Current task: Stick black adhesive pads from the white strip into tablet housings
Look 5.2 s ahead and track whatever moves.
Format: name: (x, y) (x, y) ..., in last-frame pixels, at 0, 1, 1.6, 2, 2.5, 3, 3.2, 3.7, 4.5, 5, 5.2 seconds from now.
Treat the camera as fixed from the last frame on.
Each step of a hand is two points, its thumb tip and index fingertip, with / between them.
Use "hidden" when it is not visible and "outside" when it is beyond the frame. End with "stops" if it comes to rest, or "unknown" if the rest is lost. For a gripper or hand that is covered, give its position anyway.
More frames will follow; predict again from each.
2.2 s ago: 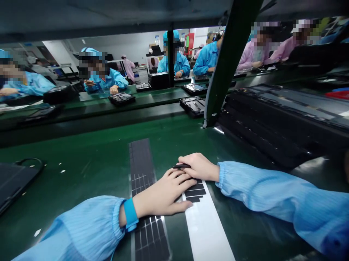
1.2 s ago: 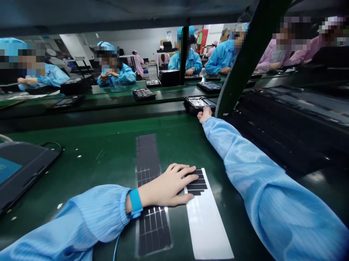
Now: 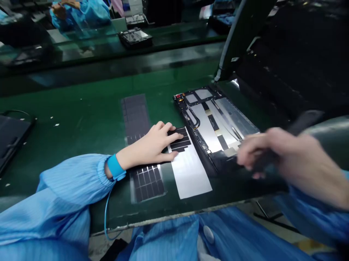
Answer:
black tweezers: (286, 138) (228, 105) (222, 121) (223, 118) (223, 115) (182, 118) (166, 119) (155, 126) (199, 100) (199, 97) (199, 96)
left hand: (178, 154)/(182, 137) (184, 142)/(183, 135) (182, 142)/(182, 140) (181, 140)/(182, 139) (181, 139)/(181, 139) (175, 136)/(184, 134) (146, 129)/(147, 127) (145, 146)/(145, 137) (175, 131)/(173, 127) (182, 143)/(181, 143) (180, 144)/(183, 147)
right hand: (240, 134)/(233, 159) (203, 110)/(211, 118) (197, 125)/(203, 130) (199, 123)/(204, 128) (199, 121)/(205, 126) unknown

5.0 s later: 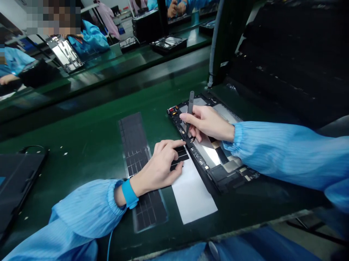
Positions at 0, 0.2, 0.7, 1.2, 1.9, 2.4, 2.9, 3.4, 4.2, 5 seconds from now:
black tweezers: (190, 113) (190, 112) (188, 113) (189, 110) (187, 111) (218, 77) (220, 87) (222, 95) (209, 91) (179, 89)
open black tablet housing: (210, 141) (210, 141) (210, 141) (210, 141) (210, 141) (216, 140) (220, 133) (101, 99) (1, 106) (1, 106)
left hand: (180, 162)/(178, 163) (179, 162)/(181, 167) (178, 163)/(182, 168) (181, 160)/(180, 161) (194, 174)/(196, 157) (188, 123)/(174, 137) (189, 98)/(170, 104) (91, 93)/(92, 93) (187, 158)/(187, 158) (185, 155)/(182, 159)
right hand: (177, 117)/(187, 123) (177, 117)/(187, 122) (178, 117)/(186, 121) (179, 112)/(184, 116) (178, 113)/(183, 117) (214, 88)/(222, 100) (222, 86)/(226, 98) (213, 92)/(220, 104) (204, 95)/(213, 104) (176, 93)/(179, 92)

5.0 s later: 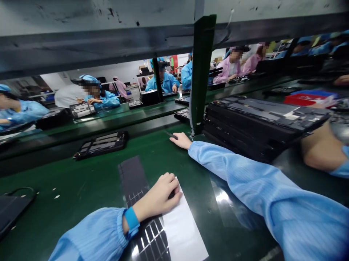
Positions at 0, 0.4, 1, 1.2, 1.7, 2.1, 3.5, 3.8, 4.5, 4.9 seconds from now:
black tweezers: (172, 136) (170, 140) (169, 140) (169, 140) (169, 140) (173, 138) (244, 188) (252, 203) (185, 185) (195, 158)
open black tablet housing: (183, 115) (183, 115) (183, 115) (183, 115) (183, 115) (183, 115) (203, 168) (202, 181) stops
left hand: (180, 192)/(177, 196) (180, 192)/(176, 195) (180, 192)/(176, 196) (180, 192)/(177, 195) (180, 192)/(177, 195) (180, 192)/(176, 195) (179, 193)/(176, 194) (175, 201)/(177, 193) (173, 201)/(177, 193) (175, 188)/(176, 185)
right hand: (171, 139)/(172, 138) (170, 143)/(172, 141) (170, 145)/(172, 141) (170, 145)/(172, 141) (170, 144)/(171, 142) (171, 139)/(172, 140) (239, 206)/(252, 208) (230, 181)/(233, 209) (175, 199)/(176, 196) (181, 166)/(190, 168)

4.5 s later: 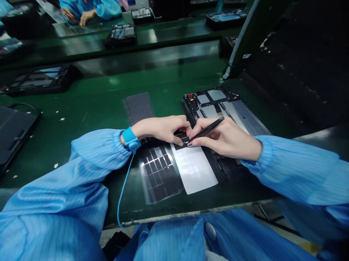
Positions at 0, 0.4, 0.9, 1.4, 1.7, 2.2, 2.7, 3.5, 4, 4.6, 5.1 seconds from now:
black tweezers: (206, 130) (240, 97) (238, 107) (247, 113) (214, 110) (169, 124) (181, 100) (212, 98) (212, 96) stops
left hand: (183, 144)/(189, 138) (190, 133)/(191, 130) (188, 133)/(198, 126) (188, 138)/(200, 138) (173, 122)/(176, 120) (159, 145)/(160, 140) (158, 144)/(156, 139) (191, 144)/(196, 138) (191, 145)/(195, 148) (190, 148)/(197, 150) (205, 166)/(209, 160)
right hand: (191, 142)/(192, 140) (211, 107)/(222, 113) (211, 115)/(222, 123) (215, 117)/(226, 125) (187, 129)/(195, 128) (158, 135)/(164, 135) (165, 110)/(176, 113) (199, 101)/(205, 107) (200, 102)/(205, 107) (201, 97)/(207, 103) (203, 93)/(208, 101)

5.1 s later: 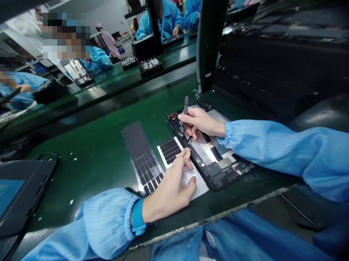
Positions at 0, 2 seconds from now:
black tweezers: (185, 115) (214, 98)
open black tablet housing: (208, 144) (125, 100)
left hand: (193, 176)/(194, 171) (123, 108)/(126, 106)
right hand: (176, 115)/(184, 119) (206, 93)/(211, 101)

